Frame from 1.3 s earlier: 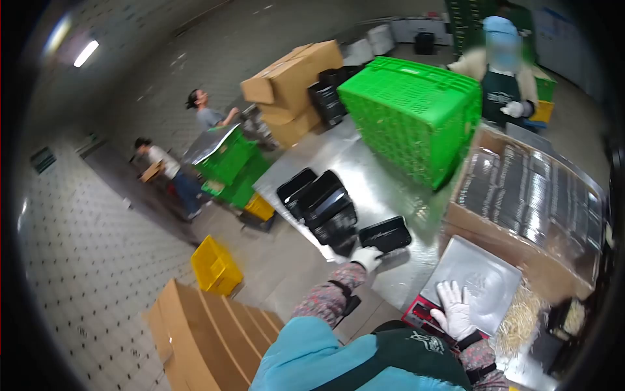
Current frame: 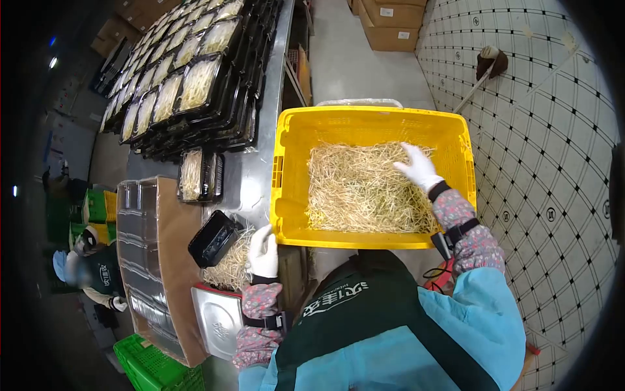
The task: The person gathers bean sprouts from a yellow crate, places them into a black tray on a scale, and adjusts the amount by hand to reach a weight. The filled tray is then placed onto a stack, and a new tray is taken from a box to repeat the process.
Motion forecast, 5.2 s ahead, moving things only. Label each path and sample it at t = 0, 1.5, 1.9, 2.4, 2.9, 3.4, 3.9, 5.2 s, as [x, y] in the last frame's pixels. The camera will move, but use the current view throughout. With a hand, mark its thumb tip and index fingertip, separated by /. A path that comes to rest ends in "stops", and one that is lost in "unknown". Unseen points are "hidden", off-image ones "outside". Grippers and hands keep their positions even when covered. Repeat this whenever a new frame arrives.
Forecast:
large bunch of bean sprouts: hidden [336, 187] [322, 175] [315, 188] [310, 189] [316, 188] [314, 187] hidden
left hand: [274, 238]/[270, 227] [318, 180]/[327, 181] [325, 176]/[328, 176] [309, 187]/[313, 184] [303, 188]/[305, 181] [313, 183]/[315, 178] [312, 182]/[313, 179] [318, 178]/[312, 182]
right hand: [395, 165]/[404, 144] [353, 188]/[350, 177] [325, 194]/[330, 174] [330, 179]/[336, 149] [361, 171]/[357, 162] [423, 164]/[434, 147] [408, 165]/[408, 153] [358, 157]/[365, 149]

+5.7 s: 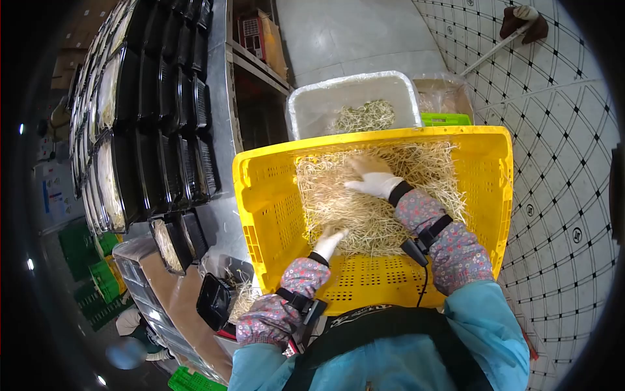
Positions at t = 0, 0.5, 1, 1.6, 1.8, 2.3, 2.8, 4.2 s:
black plastic tray: [214, 301] [214, 301] [214, 301] [214, 301] [214, 301] [214, 301] [221, 297] [247, 376]
handful of bean sprouts: hidden [344, 191] [354, 205] [354, 194] [345, 194] [343, 196] [344, 217] [244, 376]
left hand: [344, 229]/[333, 224] [335, 218]/[331, 177] [332, 233]/[325, 218] [333, 235]/[330, 219] [281, 265]/[279, 250] [209, 323]/[199, 327] [216, 315]/[213, 314] [242, 379]/[230, 377]
right hand: [346, 186]/[350, 157] [367, 194]/[347, 169] [382, 201]/[380, 192] [359, 190]/[362, 164] [346, 224]/[349, 177] [356, 210]/[347, 175] [368, 238]/[356, 189] [255, 378]/[236, 374]

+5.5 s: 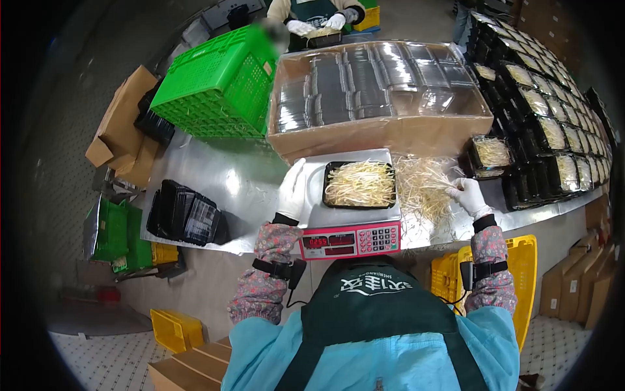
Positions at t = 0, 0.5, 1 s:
small pinch of bean sprouts: [439, 182] [431, 150] hidden
left hand: [302, 175]/[302, 162] [304, 182]/[306, 171] [316, 184]/[314, 169]
right hand: [449, 190]/[452, 189] [444, 164]/[446, 160] [406, 177]/[410, 146]

